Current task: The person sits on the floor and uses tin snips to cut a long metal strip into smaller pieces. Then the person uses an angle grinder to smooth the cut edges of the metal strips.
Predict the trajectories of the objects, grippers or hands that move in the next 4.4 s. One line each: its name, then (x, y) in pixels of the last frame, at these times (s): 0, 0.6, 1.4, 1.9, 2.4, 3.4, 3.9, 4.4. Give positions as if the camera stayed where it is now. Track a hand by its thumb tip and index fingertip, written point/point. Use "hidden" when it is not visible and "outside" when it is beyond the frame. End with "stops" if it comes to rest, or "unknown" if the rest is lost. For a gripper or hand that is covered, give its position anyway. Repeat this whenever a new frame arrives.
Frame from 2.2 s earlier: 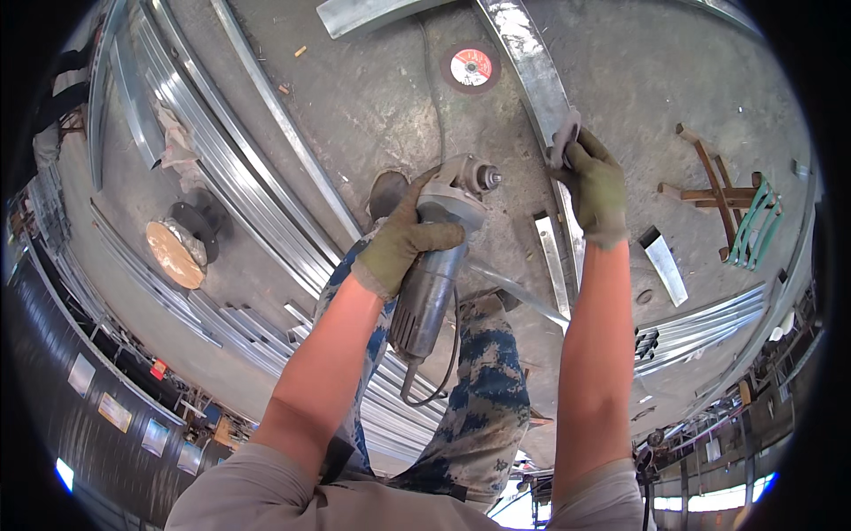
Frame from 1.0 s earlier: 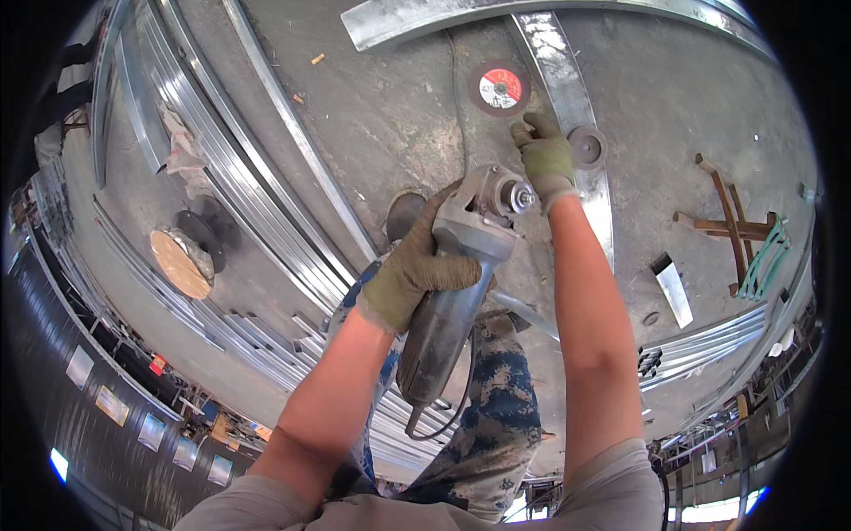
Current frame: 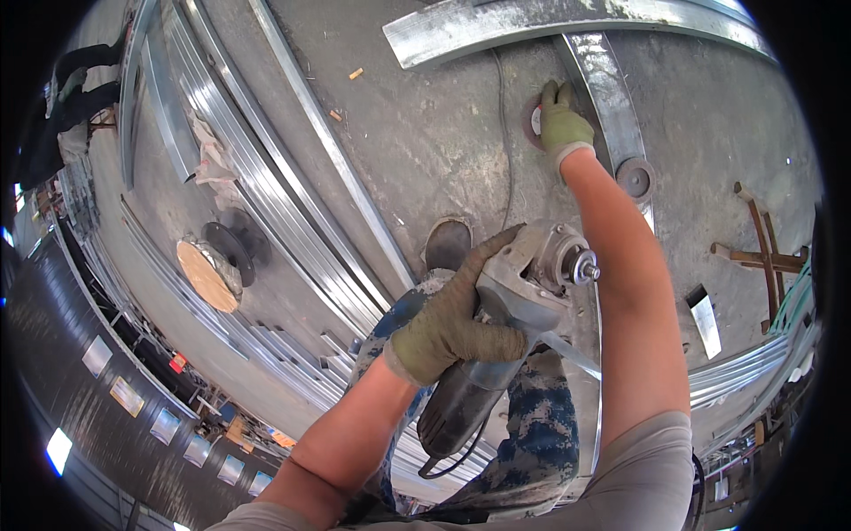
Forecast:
angle grinder: (495, 339) (488, 332) outside outside outside hidden hidden hidden
cutting disc with red and white label: (539, 121) (552, 153) hidden hidden hidden hidden hidden hidden
left hand: (526, 356)/(517, 229) (514, 325)/(519, 236) unknown
right hand: (551, 117)/(554, 85) (559, 141)/(567, 138) unknown

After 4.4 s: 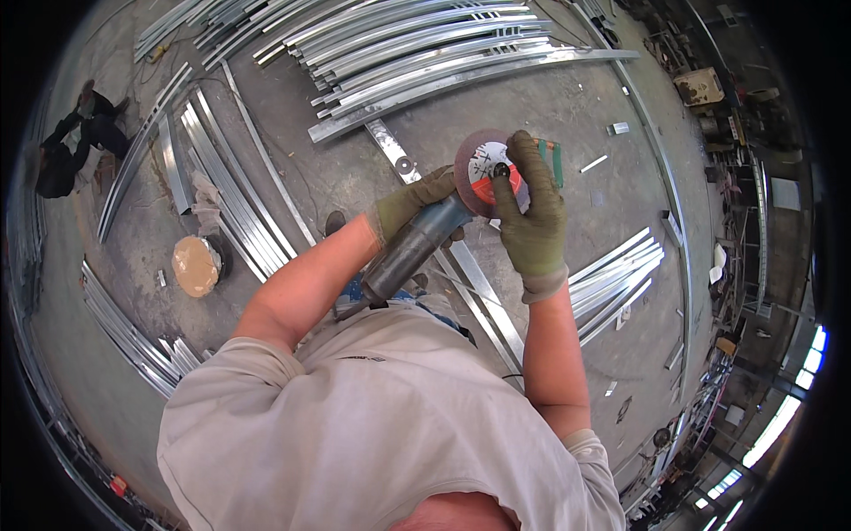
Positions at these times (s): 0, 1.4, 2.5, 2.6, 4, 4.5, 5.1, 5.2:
angle grinder: (422, 239) (424, 244) (424, 237) (424, 237) (417, 248) (416, 246) (407, 246) (404, 243)
cutting disc with red and white label: (491, 173) (493, 182) (492, 173) (492, 173) (490, 184) (495, 181) (478, 186) (473, 183)
left hand: (454, 167)/(477, 189) (467, 180)/(485, 186) (461, 176)/(478, 180) (461, 176)/(479, 180) (461, 183)/(479, 195) (456, 176)/(478, 194) (429, 177)/(457, 207) (427, 179)/(451, 207)
right hand: (506, 175)/(519, 138) (502, 187)/(502, 173) (492, 180)/(502, 171) (492, 179)/(502, 171) (492, 169)/(508, 176) (527, 194)/(529, 184) (479, 202)/(499, 176) (472, 200)/(491, 175)

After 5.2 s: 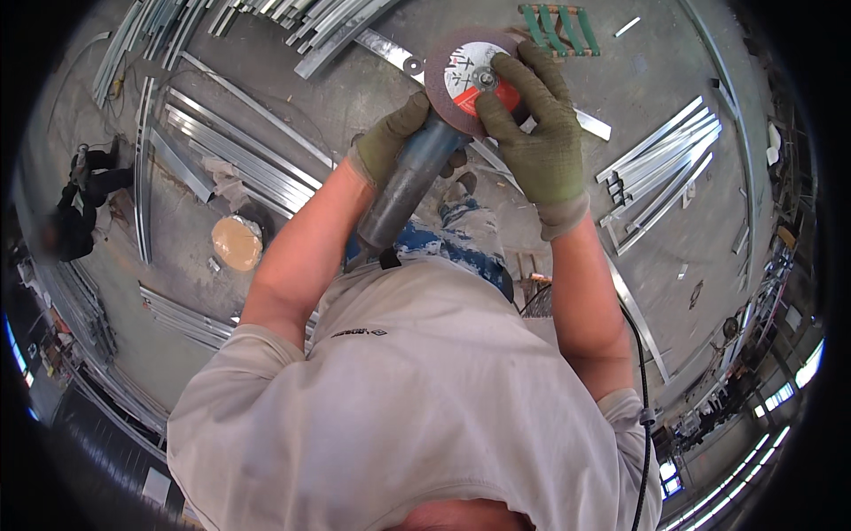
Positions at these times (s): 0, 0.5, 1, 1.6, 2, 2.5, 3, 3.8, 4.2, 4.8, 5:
angle grinder: (415, 177) (417, 156) (416, 134) (422, 118) (416, 147) (439, 158) (423, 181) (417, 208) (407, 204) (418, 198) (421, 197)
cutting disc with red and white label: (480, 80) (471, 78) (416, 95) (413, 108) (431, 118) (486, 97) (492, 90) (486, 116) (481, 113) (497, 104) (505, 107)
left hand: (413, 93)/(465, 112) (416, 89)/(458, 108) (402, 101)/(432, 103) (413, 116)/(425, 108) (410, 112)/(431, 120) (446, 101)/(477, 123) (446, 103)/(479, 90) (441, 130)/(471, 121) (444, 126)/(482, 111) (448, 118)/(490, 101) (463, 119)/(497, 98)
right hand: (484, 103)/(502, 64) (568, 106)/(569, 99) (464, 197)/(470, 195) (461, 167)/(467, 167) (467, 195)/(468, 196) (501, 99)/(508, 83) (508, 103)/(508, 79) (502, 132)/(490, 107) (495, 130)/(481, 105) (500, 118)/(514, 84) (498, 113)/(522, 90)

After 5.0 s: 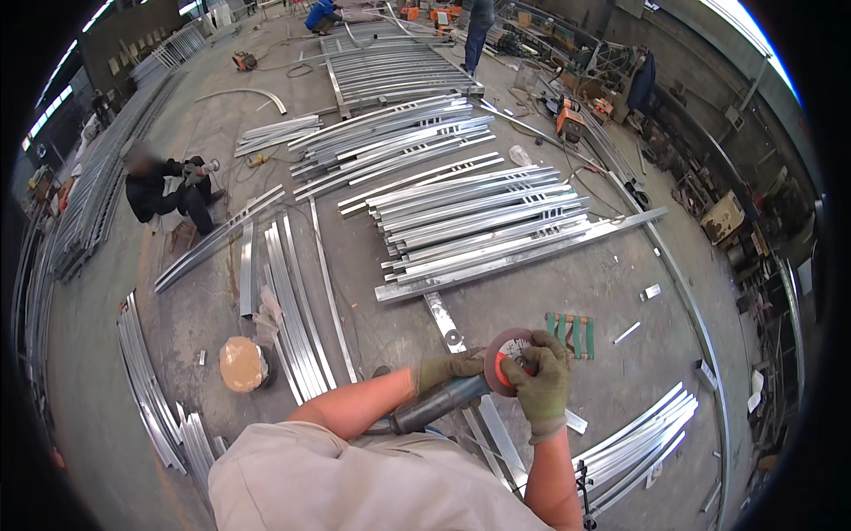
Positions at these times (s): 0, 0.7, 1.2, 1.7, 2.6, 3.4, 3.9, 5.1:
left hand: (492, 359)/(510, 360) (481, 355)/(498, 364) (484, 351)/(502, 366) (481, 349)/(500, 369) (485, 355)/(501, 370) (479, 355)/(497, 361) (482, 365)/(501, 362) (485, 388)/(499, 351)
right hand: (509, 365)/(525, 355) (530, 351)/(533, 354) (528, 364)/(533, 351) (530, 368)/(545, 351) (520, 381)/(528, 371) (506, 378)/(513, 376) (516, 373)/(519, 356) (512, 357)/(533, 333)

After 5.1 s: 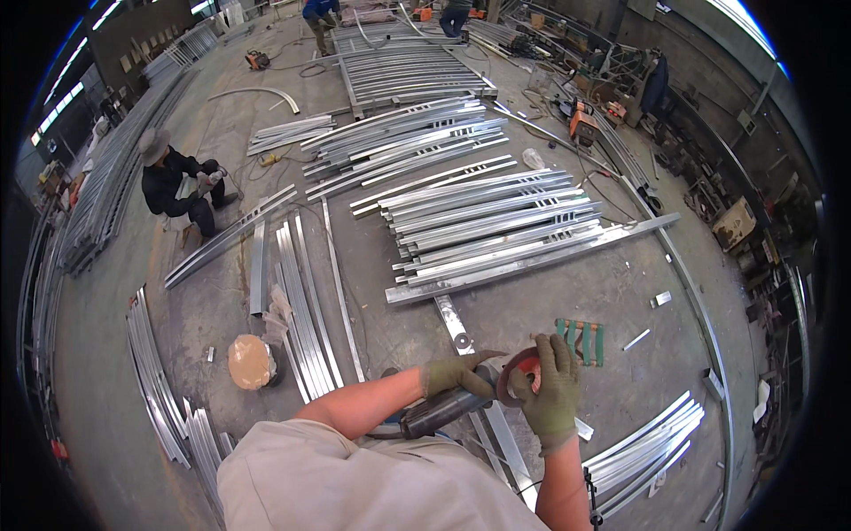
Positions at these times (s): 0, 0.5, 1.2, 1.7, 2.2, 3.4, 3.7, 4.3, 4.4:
angle grinder: (452, 405) (460, 408) (557, 377) (581, 457) (577, 502) outside outside outside (609, 526)
cutting disc with red and white label: (521, 377) (529, 386) (607, 372) (605, 470) (610, 500) outside outside (651, 511) (642, 490)
left hand: (492, 397)/(508, 359) (502, 405)/(524, 359) (575, 394)/(597, 339) (572, 459)/(578, 426) (550, 500)/(578, 475) (535, 324)/(545, 306) (428, 384)/(428, 374) (386, 484)/(383, 476) (399, 479)/(393, 466)
right hand: (520, 367)/(542, 343) (551, 362)/(560, 343) (521, 402)/(529, 381) (581, 463)/(579, 444) (591, 499)/(586, 490) outside outside outside/(624, 520) (620, 524)/(614, 503)

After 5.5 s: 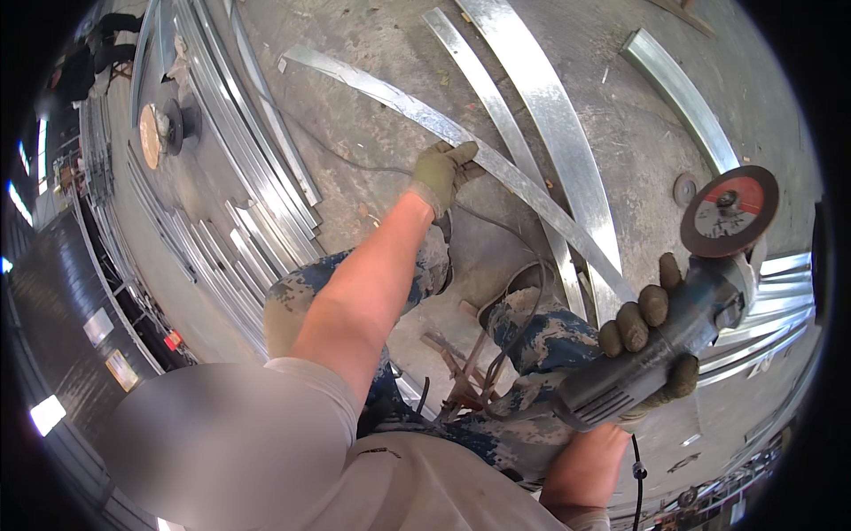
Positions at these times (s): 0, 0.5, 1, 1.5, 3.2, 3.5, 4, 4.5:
angle grinder: (665, 339) (649, 344) (636, 342) (616, 370) (665, 384) (675, 420) (666, 430) (655, 441)
cutting disc with red and white label: (729, 211) (716, 213) (684, 212) (672, 245) (736, 328) (755, 400) (745, 422) (724, 448)
small grinder lock nut: (727, 202) (713, 204) (679, 208) (667, 241) hidden (756, 397) (748, 422) (727, 448)
long thin metal strip: (472, 149) (521, 137) (523, 128) (514, 122) (536, 159) stops
left hand: (472, 141)/(472, 140) (498, 126)/(504, 116) (508, 126)/(506, 126) (501, 121)/(494, 120) (580, 227)/(587, 219) (603, 458)/(635, 396) (592, 443)/(639, 405) (580, 439)/(624, 412)
right hand: (696, 369)/(664, 258) (681, 372)/(655, 261) (671, 363)/(637, 267) (648, 385)/(620, 297) (687, 411)/(689, 323) (680, 450)/(709, 362) (699, 434)/(702, 383) (680, 453)/(691, 406)

